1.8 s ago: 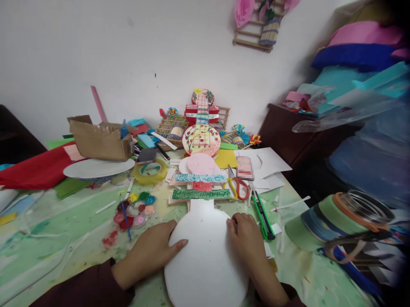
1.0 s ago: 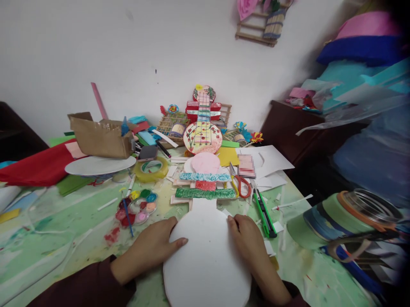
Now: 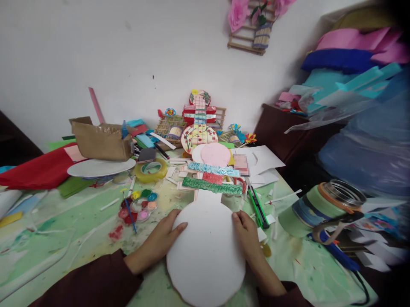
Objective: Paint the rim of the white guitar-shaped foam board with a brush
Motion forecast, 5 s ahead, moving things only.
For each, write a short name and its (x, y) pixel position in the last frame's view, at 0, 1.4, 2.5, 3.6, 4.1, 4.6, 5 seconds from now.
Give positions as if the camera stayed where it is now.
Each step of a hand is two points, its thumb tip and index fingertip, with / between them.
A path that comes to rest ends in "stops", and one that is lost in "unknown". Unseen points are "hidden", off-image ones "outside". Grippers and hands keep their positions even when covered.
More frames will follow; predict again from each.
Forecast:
white guitar-shaped foam board: (208, 217) (204, 215) (202, 213) (196, 207) (196, 204) stops
left hand: (185, 222)/(185, 215) (184, 224)/(176, 225) (176, 212)/(179, 209) (208, 262)/(209, 234) (207, 261)/(217, 231) (206, 257)/(214, 225) (206, 257)/(215, 229)
right hand: (233, 213)/(234, 223) (230, 216)/(230, 211) (223, 251)/(237, 220) (217, 260)/(219, 226) (184, 227)/(178, 211) (134, 216)/(138, 219) (128, 228)/(132, 229)

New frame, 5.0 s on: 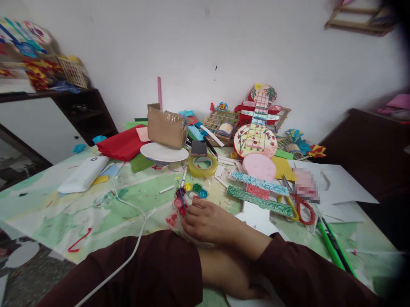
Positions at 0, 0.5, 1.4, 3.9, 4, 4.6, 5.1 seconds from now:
white guitar-shaped foam board: (257, 222) (255, 219) (272, 242) (270, 237) stops
blue paintbrush: (183, 203) (183, 199) (317, 239) (249, 234) (242, 238) (244, 243) (245, 247)
yellow paper strip: (101, 180) (101, 180) (101, 180) (201, 212) (216, 223) (241, 233) (244, 240)
left hand: (274, 300)/(282, 265) (270, 299)/(284, 258) (264, 282)/(272, 271) (194, 210)/(185, 201) (211, 219)/(201, 207) (226, 233)/(224, 227) (226, 236)/(225, 232)
right hand: (187, 225)/(189, 225) (185, 230)/(190, 232) (366, 269)/(360, 269) (291, 273)/(280, 258) (285, 278)/(275, 262) (284, 284)/(273, 271) (283, 287)/(273, 276)

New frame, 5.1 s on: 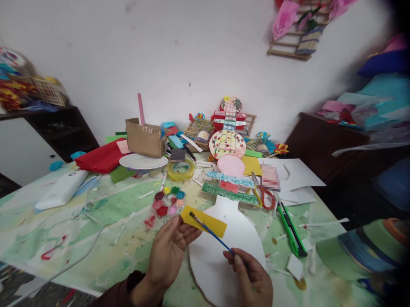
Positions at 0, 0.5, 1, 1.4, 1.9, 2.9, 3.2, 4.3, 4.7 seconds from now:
blue paintbrush: (212, 233) (214, 237) (213, 246) (209, 249) (213, 259) (224, 248) (220, 241) (214, 255) (218, 251)
yellow paper strip: (204, 222) (206, 226) (206, 233) (198, 236) (209, 249) (209, 232) (217, 234) (208, 235) (211, 224)
left hand: (184, 217)/(188, 218) (187, 221)/(191, 220) (193, 224)/(192, 222) (188, 224)/(187, 225) (199, 236)/(198, 235) (199, 216)/(196, 215) (206, 221)/(206, 221) (192, 214)/(189, 217) (202, 217)/(198, 215)
right hand: (235, 255)/(232, 251) (237, 258)/(234, 253) (236, 263)/(231, 259) (231, 270)/(227, 264) (227, 273)/(221, 273) (236, 273)/(233, 274) (230, 262)/(227, 274) (228, 273)/(226, 283) unknown

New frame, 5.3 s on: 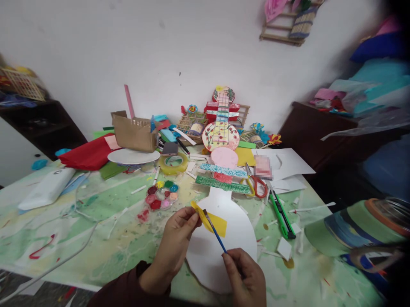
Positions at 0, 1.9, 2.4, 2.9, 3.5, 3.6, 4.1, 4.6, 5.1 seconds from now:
blue paintbrush: (216, 233) (210, 234) (220, 229) (232, 223) (270, 239) (275, 236) (254, 224) (254, 226) (248, 220)
yellow paper strip: (210, 221) (210, 227) (98, 181) (110, 185) (122, 189) stops
left hand: (201, 214)/(199, 211) (198, 215)/(201, 214) (96, 173)/(98, 176) unknown

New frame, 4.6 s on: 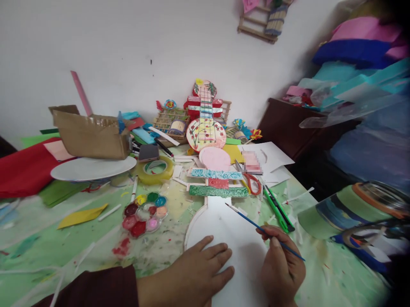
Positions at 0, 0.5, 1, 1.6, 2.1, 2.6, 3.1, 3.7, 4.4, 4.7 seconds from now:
blue paintbrush: (263, 231) (257, 226) (192, 224) (190, 224) (180, 214) (181, 213) (181, 213) (181, 212) (178, 214) (214, 202)
left hand: (220, 304)/(236, 272) (222, 302)/(233, 267) (223, 295)/(229, 270) (222, 298)/(225, 270) (222, 298)/(231, 269) (223, 299)/(233, 262) (222, 299)/(232, 264) (223, 298)/(232, 265) (223, 299)/(238, 258) (223, 302)/(238, 267)
right hand: (273, 238)/(266, 231) (269, 233)/(267, 230) (196, 226)/(187, 228) (193, 226)/(187, 228) (182, 215)/(181, 220) (180, 214)/(179, 219) (183, 213)/(180, 217) (183, 212)/(180, 217) (181, 215)/(177, 219) (215, 200)/(211, 203)

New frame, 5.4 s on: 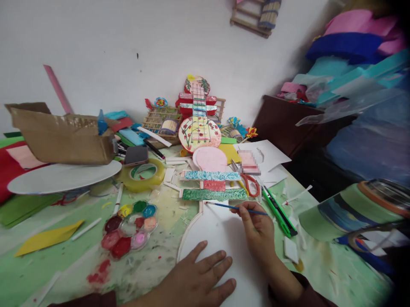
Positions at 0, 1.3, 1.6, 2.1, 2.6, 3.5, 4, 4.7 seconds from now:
left hand: (223, 294)/(233, 284) (223, 295)/(232, 283) (222, 301)/(233, 285) outside/(234, 284) outside/(234, 285) outside/(234, 285) stops

